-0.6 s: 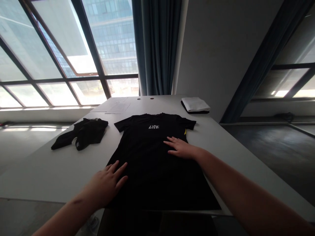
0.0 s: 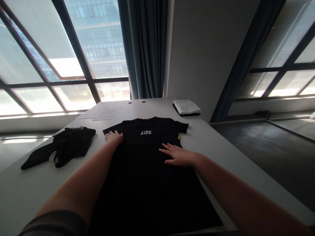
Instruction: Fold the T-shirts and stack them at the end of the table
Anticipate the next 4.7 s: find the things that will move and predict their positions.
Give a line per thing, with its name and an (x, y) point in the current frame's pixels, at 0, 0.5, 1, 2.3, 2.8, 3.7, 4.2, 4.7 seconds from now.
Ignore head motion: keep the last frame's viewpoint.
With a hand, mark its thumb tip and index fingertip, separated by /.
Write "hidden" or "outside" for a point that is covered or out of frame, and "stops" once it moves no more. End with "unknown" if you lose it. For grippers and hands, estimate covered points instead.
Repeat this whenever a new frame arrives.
left hand: (123, 133)/(115, 131) (118, 129)/(115, 128) (113, 130)/(110, 129) (109, 127)/(105, 126) (117, 125)/(118, 121) (136, 136)/(135, 129) (136, 136)/(135, 129) unknown
right hand: (164, 164)/(159, 150) (165, 164)/(159, 150) (166, 131)/(168, 126) (183, 126)/(183, 121) (181, 126)/(179, 125) (180, 127)/(181, 127) (169, 127)/(166, 120) (160, 136)/(160, 130)

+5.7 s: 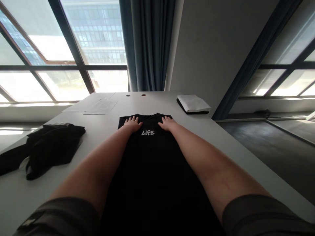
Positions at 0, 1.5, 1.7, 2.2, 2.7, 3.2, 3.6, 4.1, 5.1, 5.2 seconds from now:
black T-shirt with white and yellow print: (149, 161) (151, 160) (150, 159) (147, 160) (147, 171) (147, 173) (146, 181) (146, 172) (142, 171) (142, 172)
left hand: (143, 122)/(138, 117) (143, 115)/(135, 113) (142, 114)/(137, 113) (129, 163)/(128, 149) (94, 216)/(97, 188) outside/(88, 203) outside/(87, 221) (120, 158)/(120, 146) (112, 156)/(110, 145) (112, 156)/(110, 145)
right hand: (158, 121)/(163, 116) (155, 115)/(160, 111) (156, 115)/(160, 112) (158, 142)/(155, 132) (193, 195)/(185, 170) (208, 208)/(198, 178) (214, 220)/(199, 183) (142, 162)/(143, 146) (138, 173)/(135, 154) (134, 180)/(129, 160)

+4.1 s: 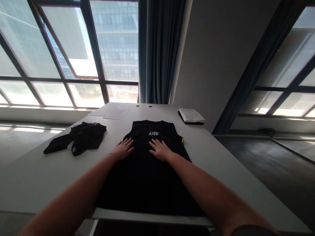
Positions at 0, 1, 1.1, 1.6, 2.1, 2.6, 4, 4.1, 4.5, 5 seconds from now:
black T-shirt with white and yellow print: (151, 160) (148, 159) (148, 159) (146, 159) (145, 158) (148, 153) (160, 155) stops
left hand: (134, 148)/(133, 141) (128, 146)/(126, 140) (128, 146)/(126, 140) (123, 151)/(122, 142) (121, 149)/(118, 149) (118, 155)/(120, 150) (147, 196)/(153, 174) (147, 197)/(153, 175) (143, 187)/(151, 174) (135, 198)/(144, 180)
right hand: (149, 151)/(150, 142) (145, 158)/(144, 147) (143, 161)/(140, 150) (141, 151)/(142, 141) (130, 129)/(132, 128) (130, 129)/(130, 125) (144, 128)/(146, 124) (143, 127)/(145, 123) (143, 123)/(145, 119) (169, 123)/(167, 122)

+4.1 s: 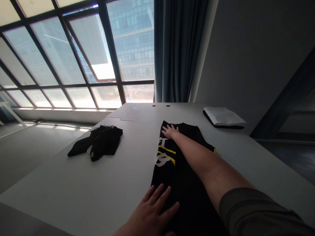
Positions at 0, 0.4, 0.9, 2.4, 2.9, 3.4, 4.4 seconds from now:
black T-shirt with white and yellow print: (185, 168) (181, 166) (183, 169) (177, 176) (174, 173) (180, 170) (181, 169)
left hand: outside/(180, 205) (166, 219)/(176, 203) outside/(168, 211) outside outside outside (155, 192)/(164, 180)
right hand: (161, 131)/(163, 126) (160, 126)/(163, 122) (193, 126)/(190, 125) (182, 123)/(179, 123) (174, 132)/(173, 128) (185, 127)/(183, 123) (209, 195)/(196, 180)

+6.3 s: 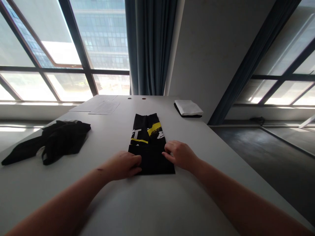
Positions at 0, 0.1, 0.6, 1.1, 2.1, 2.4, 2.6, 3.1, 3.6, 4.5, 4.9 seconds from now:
black T-shirt with white and yellow print: (149, 142) (149, 142) (148, 142) (148, 162) (149, 170) (149, 170) (149, 171) (149, 170) (148, 175) stops
left hand: (139, 168)/(136, 167) (139, 179)/(138, 173) (125, 170)/(133, 169) (124, 208)/(126, 206) (138, 131)/(135, 127) (134, 129)/(131, 126) (134, 127)/(132, 126) (135, 120)/(133, 119) (131, 149)/(134, 148) (142, 156)/(149, 148) (141, 156)/(145, 144)
right hand: (164, 154)/(167, 154) (164, 171)/(164, 167) (172, 168)/(166, 166) (181, 208)/(176, 207) (154, 135)/(155, 130) (156, 130)/(160, 125) (155, 128)/(157, 125) (156, 123)/(157, 122) (166, 149)/(163, 147) (158, 152)/(152, 142) (158, 152)/(153, 142)

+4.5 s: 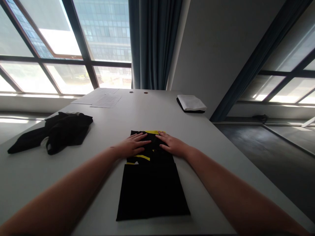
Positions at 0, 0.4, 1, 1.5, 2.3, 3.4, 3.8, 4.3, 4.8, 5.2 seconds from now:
black T-shirt with white and yellow print: (151, 167) (151, 167) (150, 165) (150, 165) (150, 166) (150, 166) (151, 165) (149, 165) (150, 151) (146, 155)
left hand: (144, 149)/(151, 141) (143, 149)/(147, 137) (141, 148)/(144, 135) (142, 139)/(145, 135) (150, 139)/(152, 132) (169, 221)/(176, 209) (174, 215)/(180, 203) (168, 217)/(181, 198) (144, 159)/(148, 156) (145, 151)/(143, 140)
right hand: (160, 146)/(155, 135) (160, 146)/(155, 136) (160, 144)/(156, 135) (160, 143)/(157, 136) (164, 143)/(162, 142) (161, 148)/(162, 148) (161, 147)/(162, 148) (161, 147)/(162, 148) (166, 138)/(159, 152) (158, 148)/(161, 153)

